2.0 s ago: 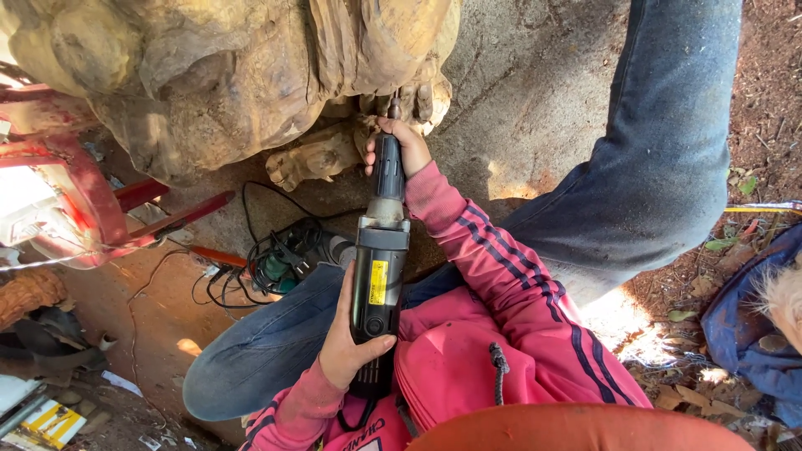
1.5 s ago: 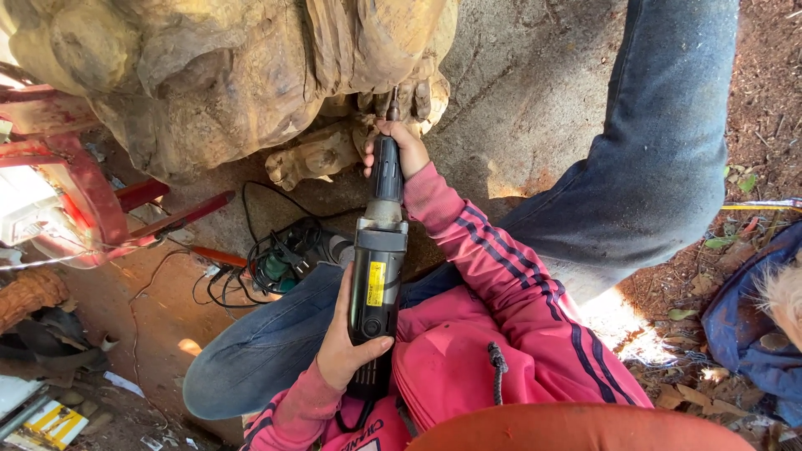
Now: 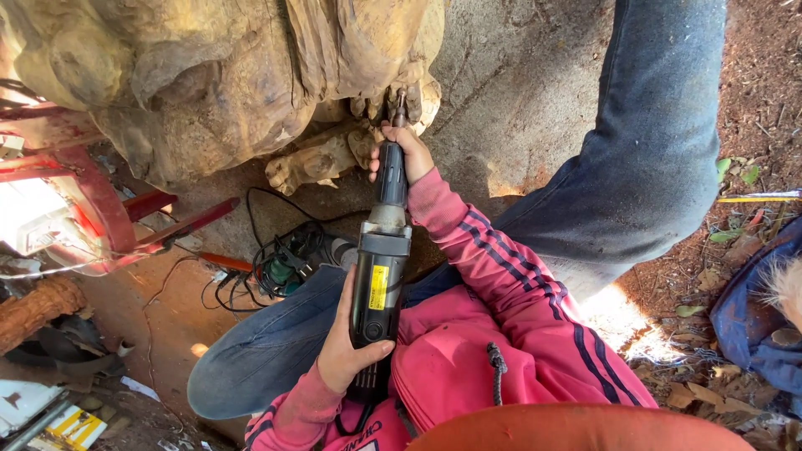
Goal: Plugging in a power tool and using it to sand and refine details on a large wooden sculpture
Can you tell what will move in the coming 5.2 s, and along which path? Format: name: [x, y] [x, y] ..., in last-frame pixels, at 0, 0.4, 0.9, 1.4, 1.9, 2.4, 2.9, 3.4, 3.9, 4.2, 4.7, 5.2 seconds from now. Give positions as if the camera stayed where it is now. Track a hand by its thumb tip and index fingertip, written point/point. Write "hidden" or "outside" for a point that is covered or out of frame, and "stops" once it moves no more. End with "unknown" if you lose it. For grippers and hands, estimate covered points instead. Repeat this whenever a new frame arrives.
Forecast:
black die grinder with yellow label: [383, 244] [400, 242] [392, 252] [361, 258] [366, 256] [367, 262] [370, 260] [383, 251] [391, 244] stops
left hand: [392, 347]/[358, 267] [406, 342]/[370, 264] [386, 347]/[361, 270] [377, 343]/[349, 285] [366, 345]/[336, 281] [367, 346]/[339, 282] [369, 346]/[342, 282] [390, 331]/[364, 275] [401, 319]/[375, 264] stops
right hand: [392, 129]/[384, 127] [410, 126]/[390, 125] [405, 135]/[395, 129] [355, 177]/[361, 161] [368, 159]/[381, 134] [365, 160]/[376, 129] [368, 160]/[378, 128] [379, 168]/[386, 157] [387, 157]/[394, 144] [385, 160]/[394, 152] [385, 161]/[393, 162] [391, 161]/[395, 151]

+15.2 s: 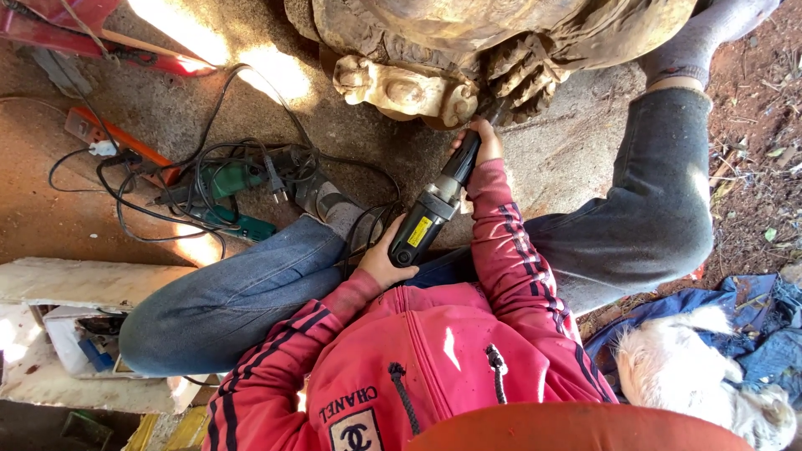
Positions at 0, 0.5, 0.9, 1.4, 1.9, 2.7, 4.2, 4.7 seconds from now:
left hand: [425, 269]/[407, 211] [426, 270]/[408, 210] [424, 270]/[407, 209] [422, 271]/[406, 209] [417, 274]/[402, 213] [416, 275]/[402, 214] [413, 275]/[399, 213] [408, 275]/[397, 216]
right hand: [474, 125]/[477, 124] [475, 125]/[480, 122] [476, 124]/[480, 120] [474, 125]/[478, 121] [474, 125]/[479, 120] [476, 125]/[478, 122] [469, 127]/[477, 116] [466, 120]/[473, 108]

